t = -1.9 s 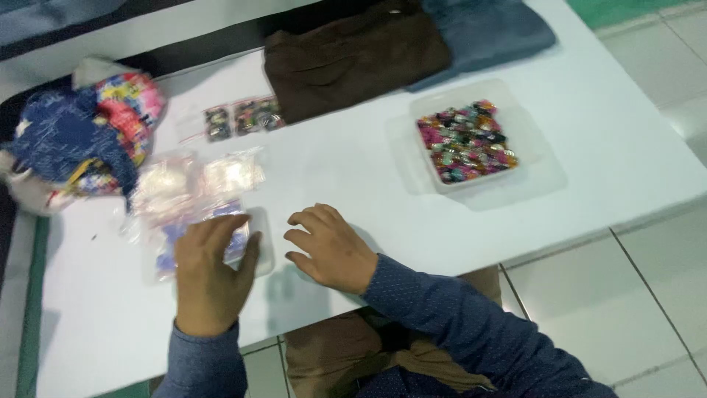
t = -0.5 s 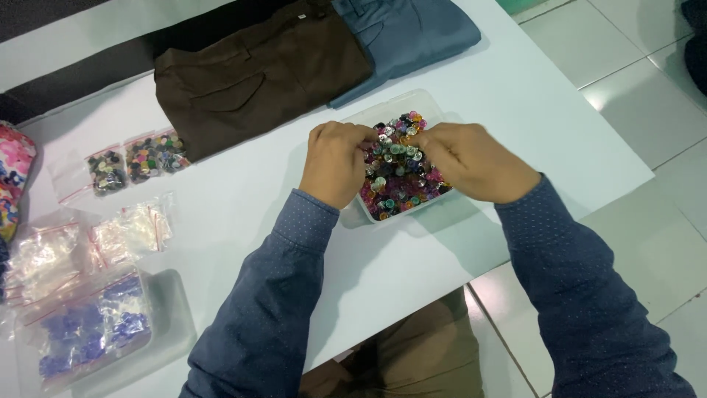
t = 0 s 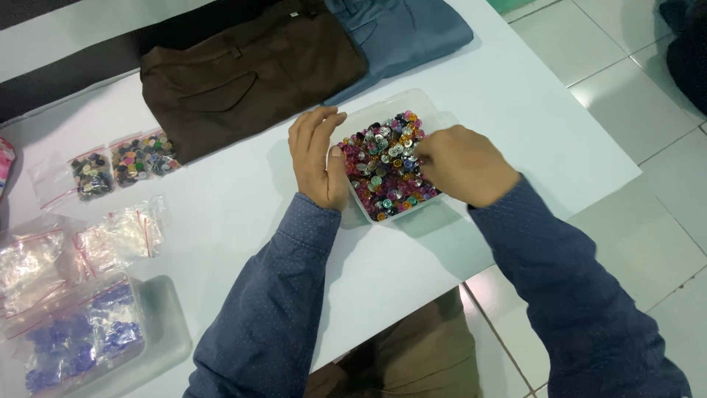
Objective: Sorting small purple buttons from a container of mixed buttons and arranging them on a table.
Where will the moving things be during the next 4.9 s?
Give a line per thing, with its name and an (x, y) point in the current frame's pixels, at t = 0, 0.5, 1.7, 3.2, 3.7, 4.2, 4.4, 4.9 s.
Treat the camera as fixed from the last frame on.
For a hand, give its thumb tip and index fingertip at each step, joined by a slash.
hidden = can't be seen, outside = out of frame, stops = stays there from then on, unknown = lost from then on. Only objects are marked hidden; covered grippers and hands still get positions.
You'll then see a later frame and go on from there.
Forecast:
left hand: (331, 147)/(345, 114) (334, 148)/(345, 119) (367, 142)/(375, 131) (392, 146)/(405, 141) (402, 156)/(410, 149) (376, 157)/(391, 150) (405, 171)/(409, 162) (372, 142)/(378, 141)
right hand: (429, 169)/(423, 165) (388, 157)/(384, 145) (428, 148)/(427, 145) (475, 138)/(452, 142) (475, 137)/(452, 142) (472, 139)/(450, 143) (471, 139)/(450, 144) (462, 140)/(447, 143)

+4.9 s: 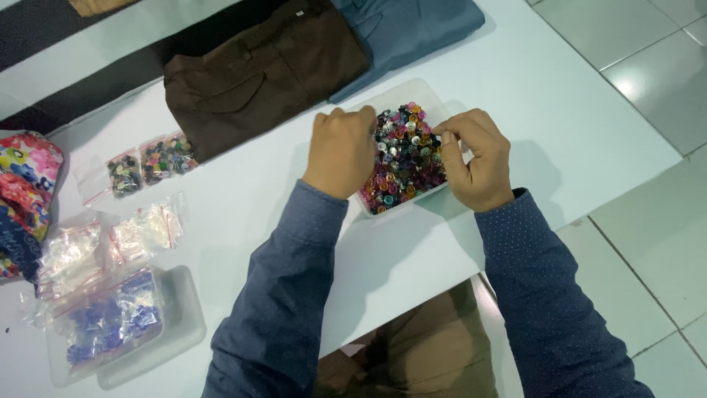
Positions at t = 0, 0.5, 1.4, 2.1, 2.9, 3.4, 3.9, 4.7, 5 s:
left hand: (364, 135)/(370, 134) (353, 156)/(356, 148) (364, 156)/(372, 148) (352, 146)/(355, 137) (354, 151)/(360, 143) (357, 152)/(362, 142) (355, 144)/(361, 134) (267, 199)/(260, 190) (255, 195)/(254, 184)
right hand: (446, 130)/(432, 134) (387, 163)/(376, 154) (404, 148)/(396, 137) (390, 140)/(381, 128) (393, 133)/(391, 125) (388, 131)/(383, 117) (387, 131)/(371, 112) (268, 190)/(260, 181) (268, 190)/(259, 185)

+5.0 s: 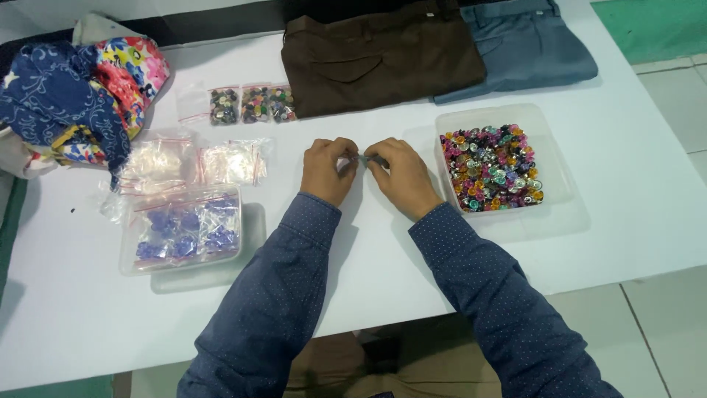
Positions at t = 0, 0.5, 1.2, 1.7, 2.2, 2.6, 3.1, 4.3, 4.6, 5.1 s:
small purple button: (344, 164) (351, 164) (360, 159) (367, 166) stops
small purple button: (366, 158) (363, 160) (372, 162) (376, 163) stops
left hand: (350, 164)/(355, 154) (356, 168)/(357, 158) (362, 168)/(357, 151) (396, 163)/(403, 147) (491, 129)/(510, 123) (511, 125)/(514, 116) (496, 162)/(509, 158) (475, 159)/(477, 163) (523, 123)/(528, 122) (492, 142)/(491, 151)
right hand: (372, 163)/(365, 155) (368, 165)/(365, 157) (373, 172)/(373, 149) (406, 217)/(399, 202) (486, 192)/(481, 171) (515, 151)/(506, 146) (548, 167)/(540, 157) (536, 171)/(524, 157) (550, 159)/(542, 153) (544, 167)/(532, 160)

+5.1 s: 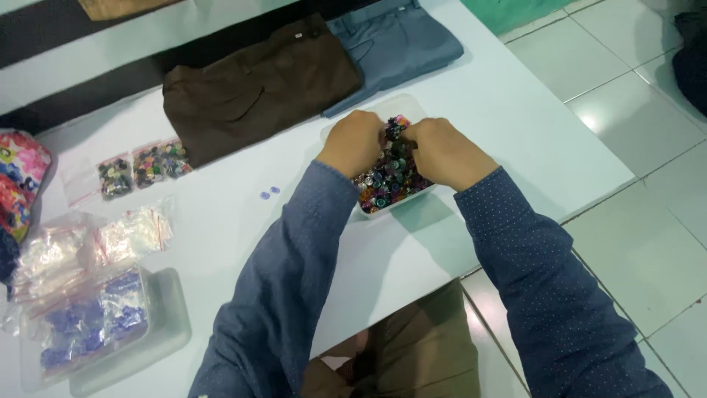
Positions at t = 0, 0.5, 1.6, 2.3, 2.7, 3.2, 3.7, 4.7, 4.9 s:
left hand: (374, 139)/(378, 148) (373, 145)/(380, 141) (363, 137)/(366, 137) (357, 156)/(363, 151) (358, 157)/(363, 152) (352, 143)/(361, 141) (366, 156)/(375, 153) (355, 153)/(363, 151) (358, 152)/(368, 148)
right hand: (419, 151)/(410, 146) (393, 142)/(385, 132) (406, 145)/(391, 133) (394, 153)/(382, 143) (400, 149)/(398, 144) (402, 131)/(393, 125) (426, 153)/(423, 149) (404, 150)/(388, 142) (397, 145)/(384, 135)

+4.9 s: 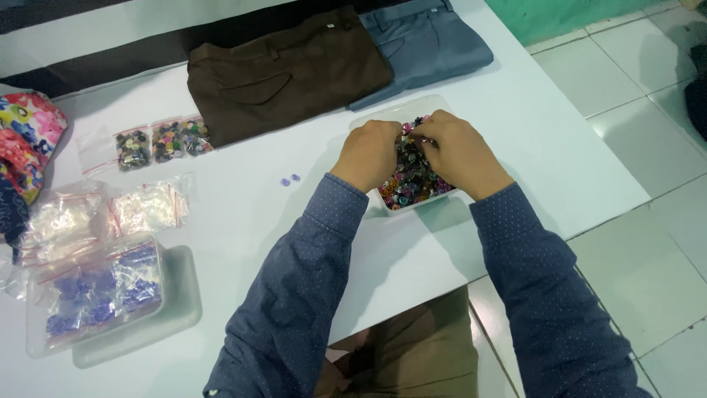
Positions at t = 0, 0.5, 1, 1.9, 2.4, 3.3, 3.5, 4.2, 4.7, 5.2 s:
small purple button: hidden hidden (324, 167) (287, 192) (281, 198) hidden hidden (283, 196) stops
small purple button: hidden hidden (354, 163) (296, 188) (302, 194) (297, 191) stops
left hand: (385, 147)/(395, 144) (405, 138)/(412, 131) (323, 176)/(326, 165) (282, 200)/(282, 190) (280, 202)/(278, 192) (309, 206)/(322, 191) (337, 183)/(367, 177) (355, 145)/(373, 142) (367, 148)/(373, 141) (370, 153)/(381, 134)
right hand: (425, 144)/(413, 133) (426, 139)/(420, 127) (346, 175)/(345, 164) (293, 193)/(290, 184) (293, 198)/(291, 183) (391, 212)/(387, 204) (407, 203)/(428, 204) (399, 183)/(409, 134) (432, 157)/(426, 156) (430, 154)/(421, 143)

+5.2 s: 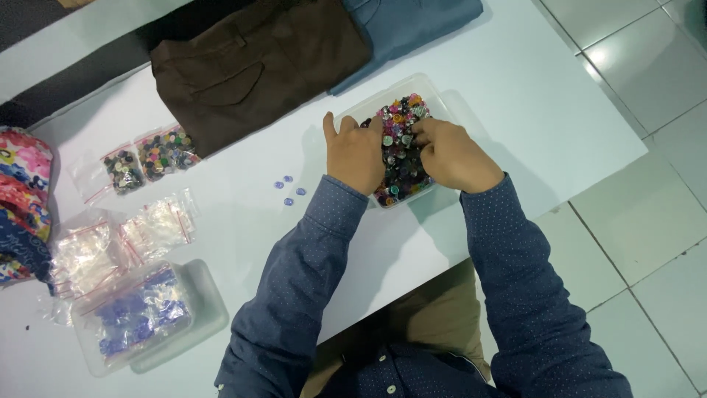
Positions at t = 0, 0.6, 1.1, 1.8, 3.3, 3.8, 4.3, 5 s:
left hand: (366, 149)/(375, 125) (362, 144)/(377, 124) (366, 149)/(373, 142) (366, 143)/(374, 138) (377, 136)/(378, 129) (365, 128)/(374, 121) (370, 131)/(376, 124) (384, 143)/(384, 143)
right hand: (427, 145)/(417, 129) (429, 141)/(399, 109) (424, 145)/(401, 115) (433, 136)/(419, 100) (422, 157)/(401, 136) (412, 155)/(394, 140) (403, 166)/(399, 142) (420, 135)/(412, 121)

